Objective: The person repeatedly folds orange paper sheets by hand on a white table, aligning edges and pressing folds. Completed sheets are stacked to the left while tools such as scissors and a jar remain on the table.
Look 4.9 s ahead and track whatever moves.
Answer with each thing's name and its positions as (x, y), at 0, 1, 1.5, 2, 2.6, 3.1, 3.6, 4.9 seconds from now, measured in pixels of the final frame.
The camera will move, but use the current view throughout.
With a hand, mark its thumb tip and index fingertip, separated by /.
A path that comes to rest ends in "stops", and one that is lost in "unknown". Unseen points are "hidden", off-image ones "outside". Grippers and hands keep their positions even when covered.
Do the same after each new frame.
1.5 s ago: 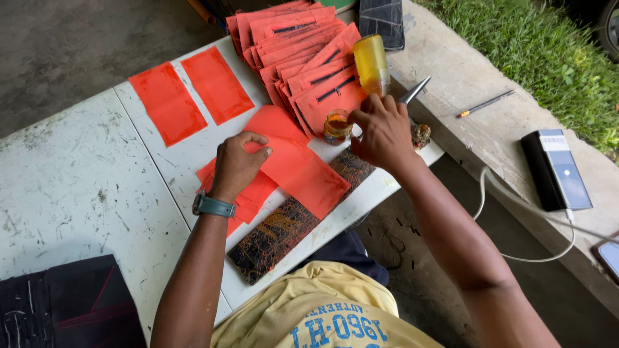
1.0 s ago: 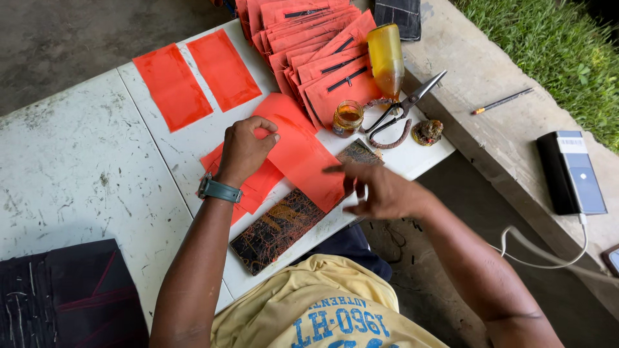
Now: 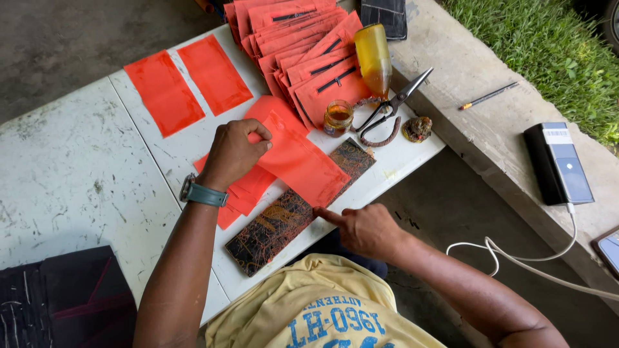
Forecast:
orange rectangular sheet: (300, 162) (321, 211) (310, 194) (305, 195) (303, 198) (302, 196) stops
left hand: (267, 145)/(264, 139) (302, 223)/(331, 202) (275, 231)/(278, 193) (283, 222)/(270, 200) (277, 230)/(256, 197) (271, 227)/(253, 195) (273, 225)/(252, 193) (288, 201)/(269, 162)
right hand: (346, 226)/(322, 201) (391, 182)/(398, 134) (366, 181)/(378, 122) (373, 133)/(350, 107) (374, 132)/(344, 113) (372, 236)/(362, 179) (335, 271)/(307, 214) (361, 219)/(346, 185)

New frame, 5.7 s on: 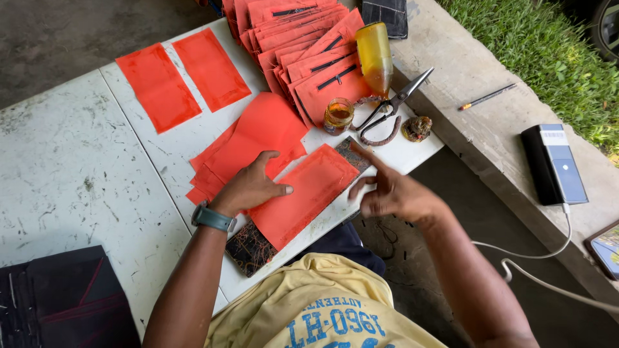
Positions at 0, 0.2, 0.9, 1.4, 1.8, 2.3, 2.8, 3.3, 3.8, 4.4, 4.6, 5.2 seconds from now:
orange rectangular sheet: (304, 193) (301, 195) (301, 194) (315, 194) (336, 193) (312, 169) (288, 163) (290, 167) (290, 164) (293, 166) stops
left hand: (290, 192)/(274, 154) (295, 186)/(280, 149) (314, 179)/(304, 134) (323, 164)/(327, 133) (343, 200)/(342, 157) (287, 139)/(258, 123) (257, 137)/(230, 130) (262, 136)/(235, 130) (263, 139)/(236, 132) (271, 138)/(243, 129) (275, 140)/(247, 128) (274, 139)/(249, 128)
right hand: (363, 206)/(354, 146) (361, 227)/(354, 172) (320, 271)/(289, 238) (363, 136)/(348, 113) (359, 122)/(334, 117) (387, 138)/(372, 109) (362, 219)/(343, 171) (342, 232)/(319, 182) (356, 211)/(335, 176) (351, 225)/(325, 190) (348, 212)/(323, 181) (352, 131)/(345, 115)

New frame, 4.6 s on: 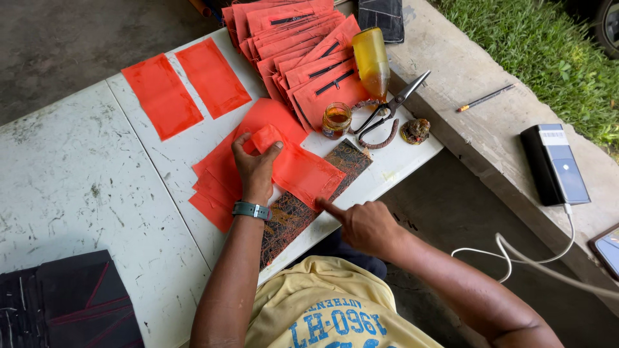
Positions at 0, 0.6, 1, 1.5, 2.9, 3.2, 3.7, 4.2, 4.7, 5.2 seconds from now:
orange rectangular sheet: (298, 168) (301, 170) (299, 168) (300, 168) (147, 159) (125, 149) (117, 127) (136, 127) stops
left hand: (279, 143)/(251, 132) (278, 142)/(253, 131) (275, 141)/(249, 130) (276, 143)/(251, 132) (118, 138)/(77, 118) (99, 132)/(66, 112) (99, 108)/(71, 87) (113, 97)/(50, 72) (109, 193)/(67, 177) (257, 243)/(247, 234)
right hand: (352, 214)/(326, 183) (355, 133)/(348, 118) (352, 183)/(341, 139) (360, 236)/(331, 198) (363, 179)/(367, 135) (367, 172)/(379, 128) (394, 169)/(411, 131) (405, 176)/(427, 141) (432, 187)/(487, 161) (408, 197)/(444, 159)

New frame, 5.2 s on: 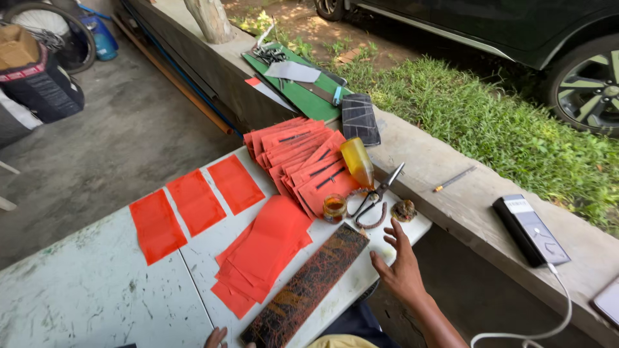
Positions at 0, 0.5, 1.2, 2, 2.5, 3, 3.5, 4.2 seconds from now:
left hand: (250, 323)/(240, 315) (242, 346)/(235, 336) outside/(296, 338) (246, 346)/(242, 339) (234, 344)/(234, 339) (230, 342)/(230, 344) (237, 342)/(236, 339) outside
right hand: (373, 255)/(396, 220) (377, 236)/(401, 204) (433, 162)/(487, 141) (371, 243)/(389, 214) (365, 242)/(384, 219) (363, 242)/(379, 218) (363, 243)/(379, 219) (428, 246)/(448, 219)

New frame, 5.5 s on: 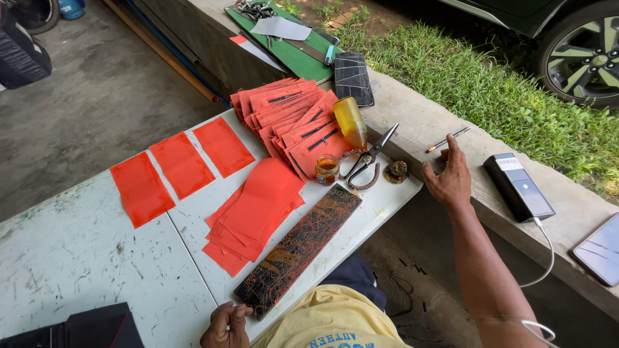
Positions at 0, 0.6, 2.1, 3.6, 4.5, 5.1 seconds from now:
black pencil with orange end: (447, 140) (447, 140) (406, 135) (400, 140) stops
left hand: (236, 307)/(239, 311) (235, 299)/(230, 291) (235, 297)/(229, 291) (279, 307)/(243, 265) (264, 285)/(237, 267) (255, 285)/(242, 273)
right hand: (425, 164)/(450, 134) (423, 166)/(446, 137) (420, 146)/(429, 117) (418, 150)/(445, 116) (421, 146)/(442, 122) (420, 146)/(442, 124)

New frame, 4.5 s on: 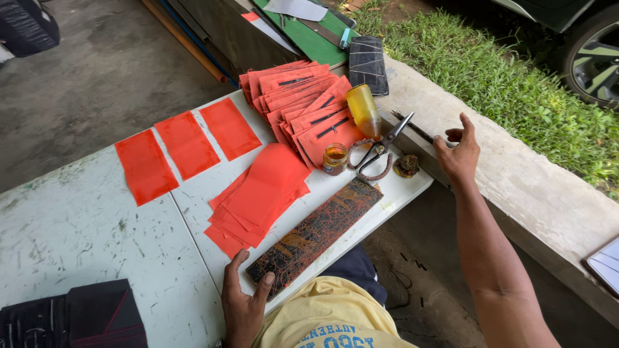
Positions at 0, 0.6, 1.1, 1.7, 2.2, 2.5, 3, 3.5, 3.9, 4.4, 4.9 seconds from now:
orange rectangular sheet: (267, 186) (267, 186) (264, 195) (256, 185) (231, 180) (254, 177) (299, 216) (327, 238) (319, 247) (297, 246) (294, 248)
left hand: (271, 272)/(244, 251) (262, 271)/(248, 258) (245, 210)/(229, 205) (223, 197)/(218, 198) (220, 191)/(197, 176) (251, 199)/(247, 170) (265, 218)/(261, 200) (288, 254)/(287, 242) (292, 263)/(293, 245) (285, 261)/(280, 241) (282, 265)/(279, 249)
right hand: (439, 140)/(465, 116) (439, 140)/(464, 118) (435, 147)/(459, 125) (438, 141)/(462, 119) (436, 150)/(462, 124) (353, 196)/(372, 157) (346, 207)/(353, 162) (371, 209)/(377, 174) (368, 211)/(373, 178) (357, 248)/(361, 188) (358, 239)/(360, 191)

